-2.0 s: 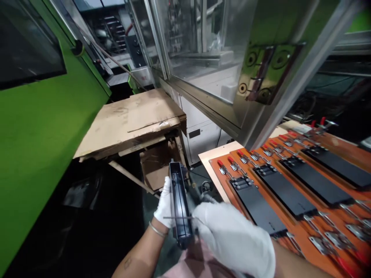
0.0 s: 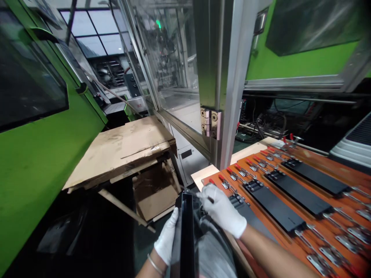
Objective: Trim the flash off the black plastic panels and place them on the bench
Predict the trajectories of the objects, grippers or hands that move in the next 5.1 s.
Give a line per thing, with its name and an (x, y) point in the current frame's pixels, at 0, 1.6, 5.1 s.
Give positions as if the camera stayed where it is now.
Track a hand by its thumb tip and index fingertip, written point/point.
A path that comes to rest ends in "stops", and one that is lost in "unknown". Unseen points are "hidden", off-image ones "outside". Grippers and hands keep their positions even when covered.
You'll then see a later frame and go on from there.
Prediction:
right hand: (202, 197)/(203, 205) (210, 206)/(208, 212) unknown

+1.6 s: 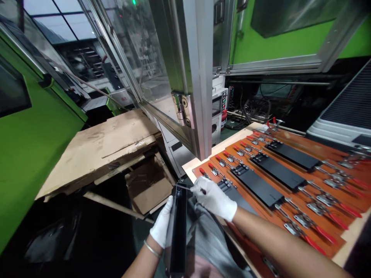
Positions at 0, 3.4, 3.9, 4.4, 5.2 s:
black plastic panel: hidden hidden (158, 210) (160, 207) (183, 241)
thin metal trimming blade: (188, 188) hidden (178, 229) (173, 244) (184, 195)

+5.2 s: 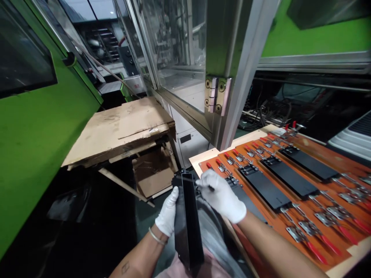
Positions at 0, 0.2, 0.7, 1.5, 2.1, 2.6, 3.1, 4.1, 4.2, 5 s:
black plastic panel: (188, 222) (180, 220) (179, 219) (183, 211) (184, 225) (181, 216) (179, 209) (180, 205) (178, 205) (185, 202)
thin metal trimming blade: (194, 181) (201, 176) (190, 182) (183, 181) (205, 194) (260, 236) (216, 201) (180, 185) (176, 190) (187, 179)
left hand: (178, 186)/(187, 192) (171, 185)/(184, 200) unknown
right hand: (202, 184)/(200, 188) (197, 181)/(195, 171) (193, 193)/(186, 185) (190, 189)/(186, 194) (213, 203)/(204, 204) (275, 255)/(262, 253) (219, 212)/(212, 216) (184, 199)/(176, 206) (183, 199)/(175, 207) (190, 189)/(183, 195)

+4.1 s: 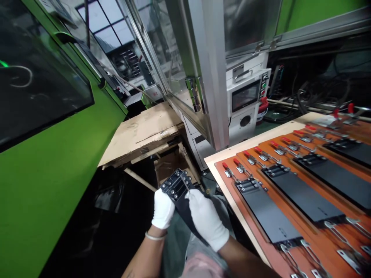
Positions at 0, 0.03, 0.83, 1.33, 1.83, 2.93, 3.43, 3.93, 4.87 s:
black plastic panel: (187, 205) (185, 204) (192, 202) (187, 203) (186, 196) (182, 201) (185, 196) (183, 189) (170, 177)
thin metal trimming blade: (185, 185) (182, 189) (192, 179) (187, 186) (184, 188) (182, 191) (181, 195) (177, 197) (193, 194)
left hand: (175, 185)/(182, 184) (175, 185)/(181, 183) (182, 181)/(188, 179) (179, 184)/(186, 181) (177, 180)/(182, 178) (173, 186)/(179, 185) (173, 183)/(181, 181) (169, 180)/(176, 180) (167, 172)/(167, 168)
right hand: (188, 199)/(181, 205) (187, 199)/(181, 206) (196, 189)/(190, 195) (191, 197)/(184, 202) (186, 199)/(180, 205) (193, 196)/(189, 199) (190, 201)/(185, 206) (185, 203)/(180, 208) (197, 203)/(195, 203)

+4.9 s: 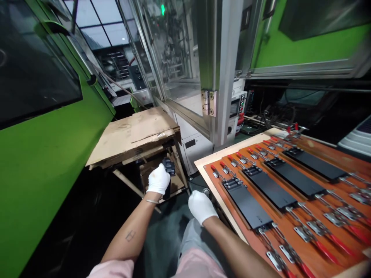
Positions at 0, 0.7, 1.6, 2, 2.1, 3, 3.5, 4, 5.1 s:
black plastic panel: (168, 174) (172, 182) (175, 181) (176, 183) (175, 186) (178, 186) (180, 185) (182, 193) (188, 198)
thin metal trimming blade: (190, 188) (178, 185) (181, 188) (189, 185) (190, 184) (182, 184) (172, 191) (186, 179) (189, 176)
left hand: (166, 169)/(165, 165) (168, 174)/(169, 166) (170, 178)/(172, 171) (169, 179)/(172, 172) (167, 178)/(170, 171) (168, 179)/(171, 172) (168, 179)/(171, 171) (168, 182)/(172, 174) (174, 185)/(176, 178)
right hand: (194, 196)/(192, 197) (182, 191)/(181, 196) (186, 195)/(182, 200) unknown

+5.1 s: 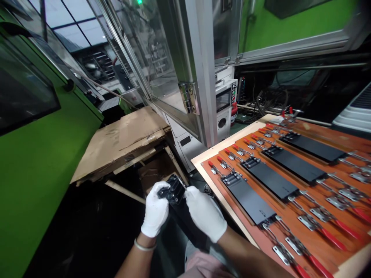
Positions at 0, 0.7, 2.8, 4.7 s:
black plastic panel: (183, 210) (185, 207) (153, 190) (155, 187)
thin metal trimming blade: (183, 184) (187, 186) (180, 202) (180, 211)
left hand: (167, 197)/(169, 188) (170, 195)/(172, 186) (173, 209)/(175, 195) (172, 208)/(174, 201)
right hand: (188, 195)/(183, 202) (194, 193)/(189, 200) (189, 211)/(183, 210) (198, 216)/(191, 218)

